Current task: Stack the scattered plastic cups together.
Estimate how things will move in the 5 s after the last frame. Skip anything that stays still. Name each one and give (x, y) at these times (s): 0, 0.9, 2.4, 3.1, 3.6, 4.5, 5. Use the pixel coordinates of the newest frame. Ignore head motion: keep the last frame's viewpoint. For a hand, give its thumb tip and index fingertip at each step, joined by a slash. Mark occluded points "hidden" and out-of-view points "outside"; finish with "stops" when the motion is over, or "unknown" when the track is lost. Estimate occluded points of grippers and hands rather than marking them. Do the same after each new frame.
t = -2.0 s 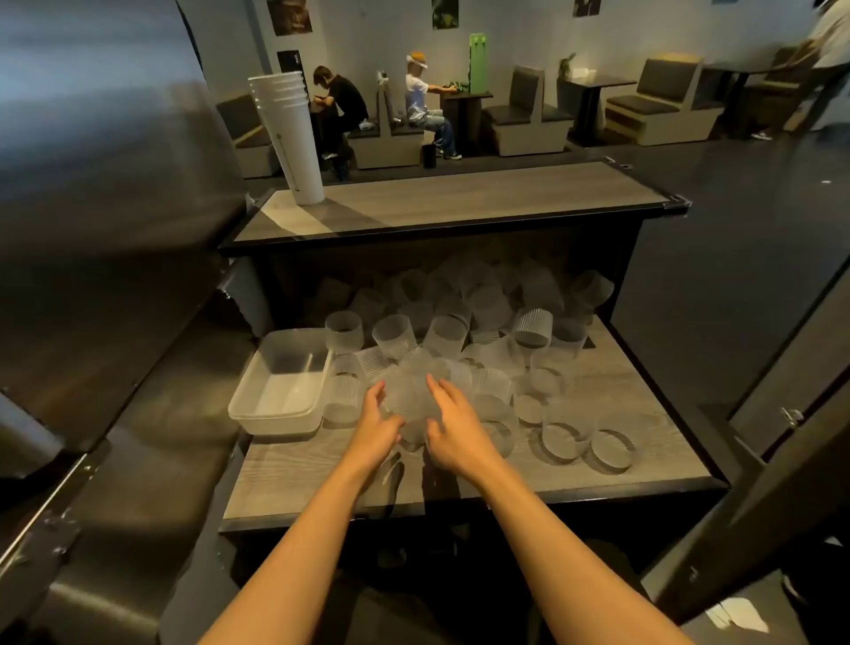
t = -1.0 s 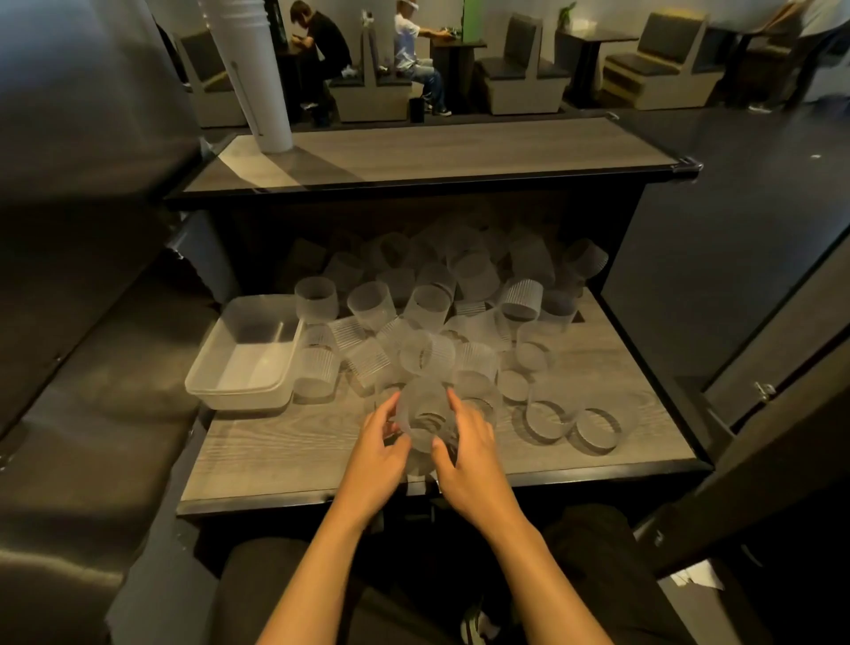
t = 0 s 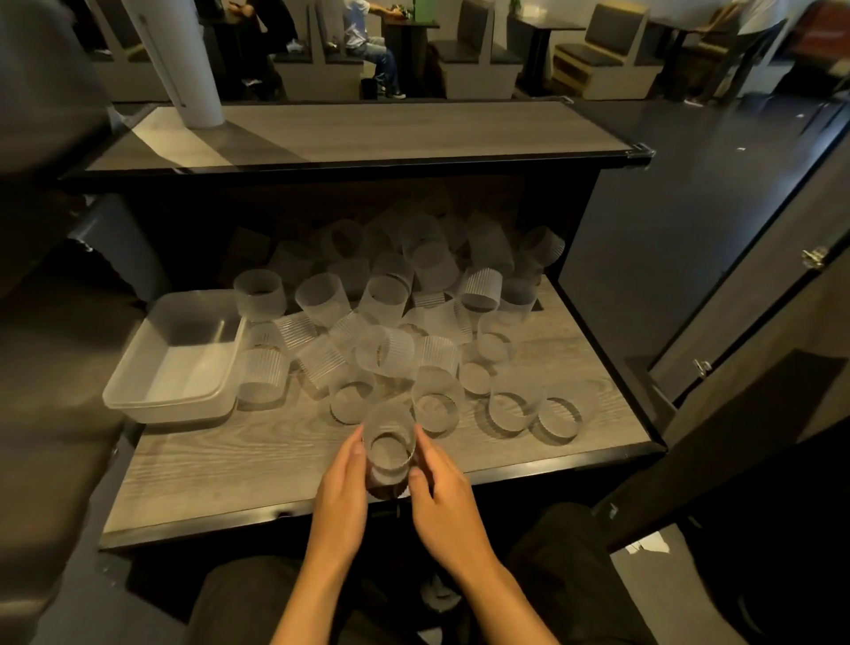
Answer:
stack of translucent plastic cups: (389, 442) (443, 408) (504, 407) (582, 381) (562, 369) (493, 360) (526, 333)
left hand: (359, 440)/(372, 417) (433, 435)/(433, 385) (488, 430)/(494, 387) (557, 404)/(564, 362) (537, 400)/(543, 346) (474, 388)/(473, 351) (509, 337)/(507, 308)
right hand: (415, 465)/(410, 417) (454, 434)/(458, 386) (509, 427)/(530, 383) (596, 399)/(614, 363) (569, 407)/(582, 356) (505, 387)/(516, 340) (533, 358)/(550, 311)

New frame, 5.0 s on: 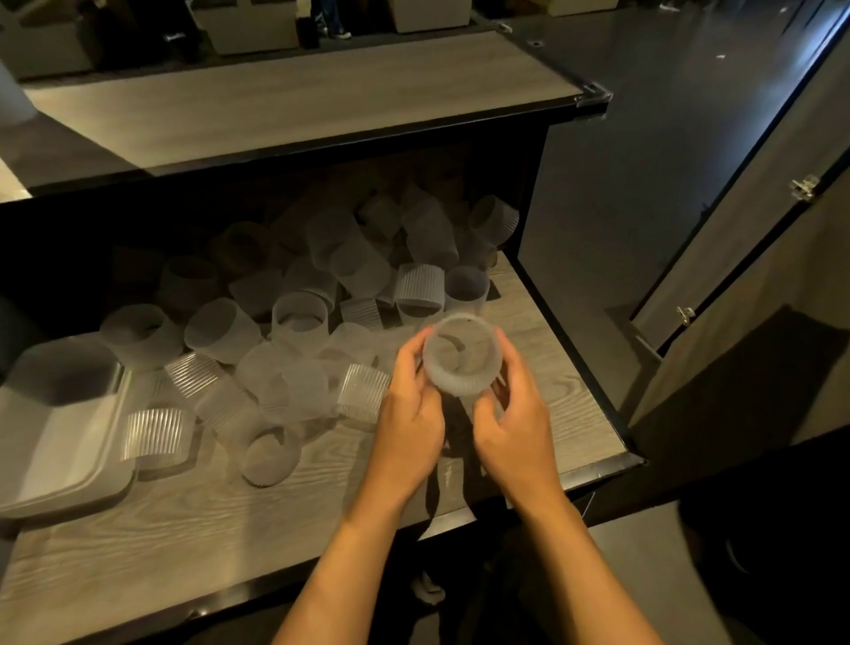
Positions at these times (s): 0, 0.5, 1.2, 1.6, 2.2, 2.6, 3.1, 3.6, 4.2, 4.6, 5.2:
stack of translucent plastic cups: (462, 359) (458, 323) (458, 378) (440, 405) (402, 425) (421, 426) (389, 410) (389, 404) (398, 395) (405, 398) (342, 395)
left hand: (440, 369)/(435, 330) (435, 353)/(430, 303) (425, 411)/(425, 353) (399, 451)/(398, 380) (371, 456)/(364, 393) (392, 468)/(390, 409) (374, 455)/(359, 393) (380, 443)/(360, 390) (389, 442)/(366, 377) (377, 451)/(365, 377) (337, 456)/(298, 380)
right hand: (474, 389)/(489, 328) (465, 342)/(474, 299) (464, 396)/(475, 346) (430, 414)/(446, 379) (400, 435)/(404, 395) (429, 444)/(419, 403) (400, 437)/(389, 389) (399, 427)/(394, 376) (414, 413)/(418, 362) (411, 423)/(416, 377) (360, 406)/(346, 368)

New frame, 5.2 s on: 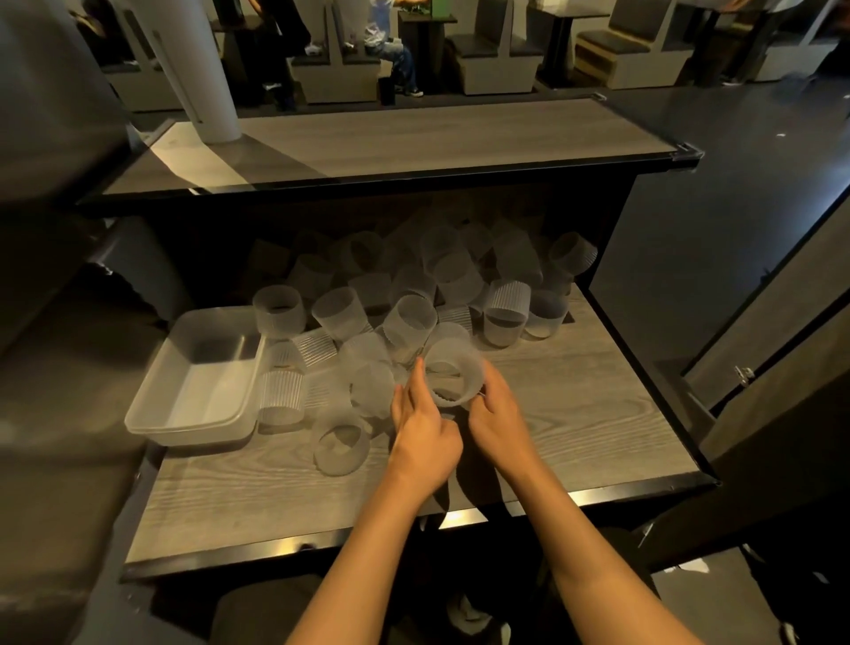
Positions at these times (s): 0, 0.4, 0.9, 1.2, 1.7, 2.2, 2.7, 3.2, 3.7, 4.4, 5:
stack of translucent plastic cups: (452, 374) (435, 392) (438, 410) (429, 401) (315, 432) (330, 436) (422, 423) (471, 405) (462, 400) (474, 403) (477, 397)
left hand: (442, 425)/(415, 357) (434, 430)/(405, 369) (433, 443)/(412, 404) (401, 438)/(397, 381) (298, 452)/(299, 422) (319, 454)/(322, 421) (408, 436)/(407, 410) (442, 428)/(454, 390) (446, 416)/(449, 385) (474, 417)/(463, 389) (479, 424)/(466, 390)
right hand: (465, 386)/(458, 351) (440, 409)/(437, 379) (458, 434)/(444, 396) (434, 421)/(431, 379) (341, 464)/(330, 402) (354, 460)/(341, 403) (438, 452)/(439, 388) (476, 424)/(486, 378) (480, 427)/(483, 377) (491, 410)/(487, 374) (491, 407)/(489, 371)

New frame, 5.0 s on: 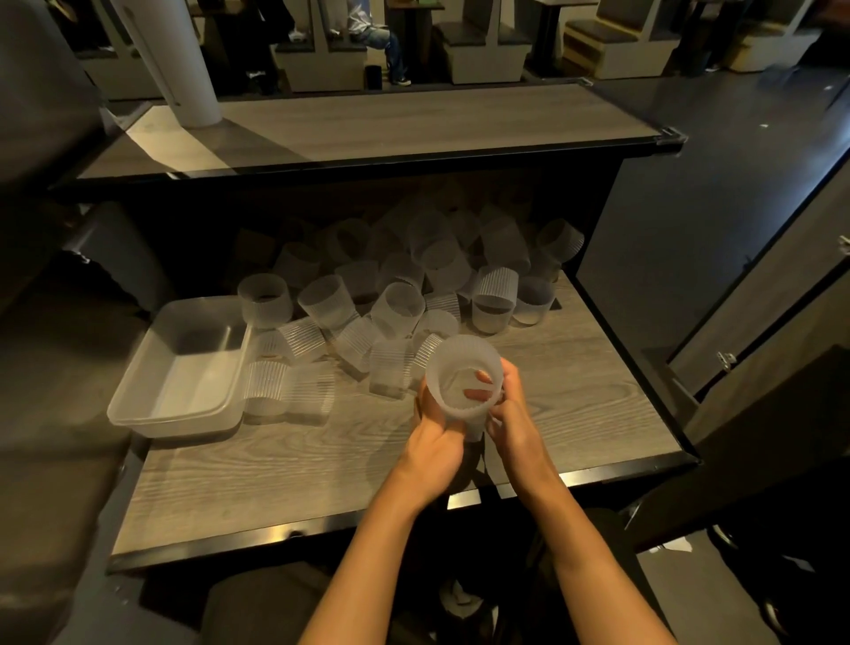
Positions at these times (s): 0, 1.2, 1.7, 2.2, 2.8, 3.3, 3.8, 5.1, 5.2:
stack of translucent plastic cups: (465, 382) (443, 402) (449, 408) (420, 371) (389, 370) (379, 382) (395, 339) (400, 374) (405, 373)
left hand: (467, 408)/(454, 375) (432, 423)/(430, 392) (424, 433)/(428, 386) (420, 380)/(394, 345) (391, 406)/(372, 361) (375, 411)/(371, 370) (405, 368)/(382, 329) (403, 402)/(385, 370) (394, 410)/(381, 377)
right hand: (478, 390)/(477, 355) (464, 421)/(469, 373) (452, 439)/(448, 400) (422, 398)/(429, 350) (404, 395)/(397, 345) (399, 414)/(396, 356) (411, 372)/(411, 319) (410, 412)/(416, 350) (410, 415)/(416, 363)

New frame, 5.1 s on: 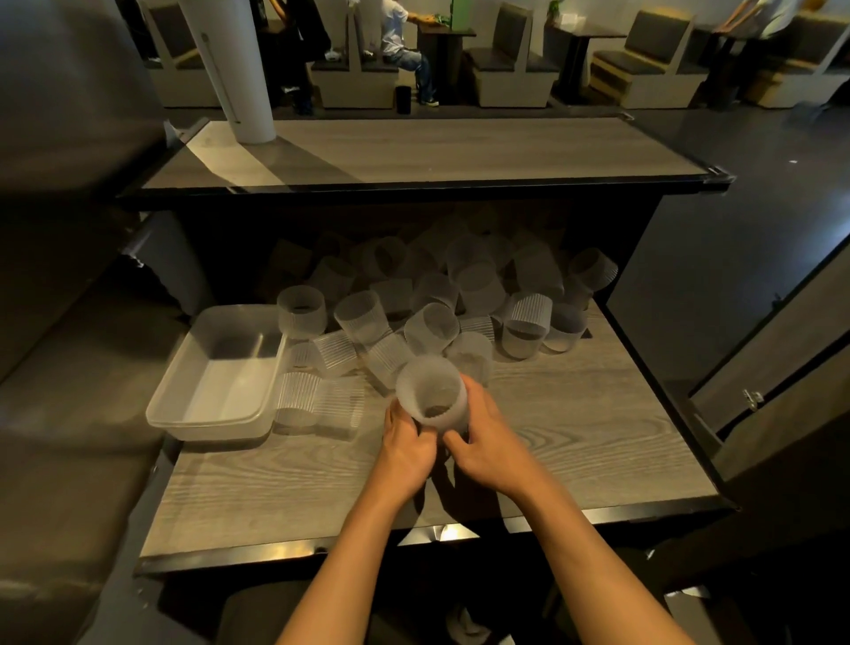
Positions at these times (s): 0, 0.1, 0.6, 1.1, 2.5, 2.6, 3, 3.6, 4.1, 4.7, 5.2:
stack of translucent plastic cups: (433, 395) (438, 395) (418, 390) (369, 395) (316, 366) (320, 368) (332, 376) (338, 367) (373, 377) (389, 383) (460, 399)
left hand: (434, 424)/(416, 390) (425, 432)/(412, 397) (389, 424)/(376, 367) (361, 437)/(340, 377) (317, 398)/(291, 354) (316, 409)/(286, 358) (308, 430)/(295, 371) (326, 429)/(301, 370) (379, 433)/(352, 373) (381, 433)/(360, 385) (431, 427)/(438, 379)
right hand: (442, 435)/(450, 372) (442, 438)/(449, 385) (410, 415)/(415, 379) (375, 426)/(372, 379) (330, 381)/(333, 349) (326, 391)/(333, 360) (311, 420)/(330, 385) (329, 405)/(342, 378) (379, 404)/(388, 374) (393, 420)/(397, 381) (462, 423)/(457, 382)

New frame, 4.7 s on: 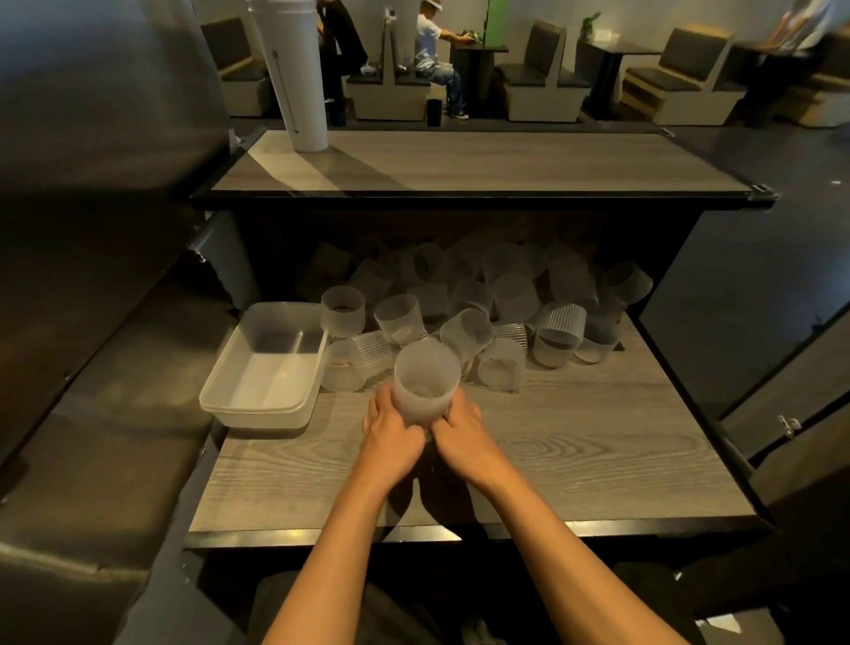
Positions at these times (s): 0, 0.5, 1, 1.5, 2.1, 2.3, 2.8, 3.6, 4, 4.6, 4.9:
stack of translucent plastic cups: (426, 382) (494, 401) (508, 388) (520, 383) (500, 400) (496, 387) (451, 361) (475, 402) (511, 382) (509, 364) (500, 376)
left hand: (418, 429)/(398, 383) (465, 426)/(474, 380) (497, 396)/(489, 359) (499, 394)/(497, 348) (481, 431)/(485, 395) (471, 412)/(472, 369) (442, 381)/(429, 346) (455, 420)/(455, 382) (478, 401)/(486, 375) (484, 397)/(483, 353) (477, 416)/(472, 362)
right hand: (430, 417)/(433, 380) (496, 425)/(493, 384) (509, 392)/(516, 360) (505, 387)/(521, 354) (510, 420)/(511, 385) (496, 399)/(497, 361) (448, 383)/(442, 348) (482, 436)/(484, 388) (505, 426)/(513, 376) (491, 389)/(509, 347) (484, 407)/(503, 359)

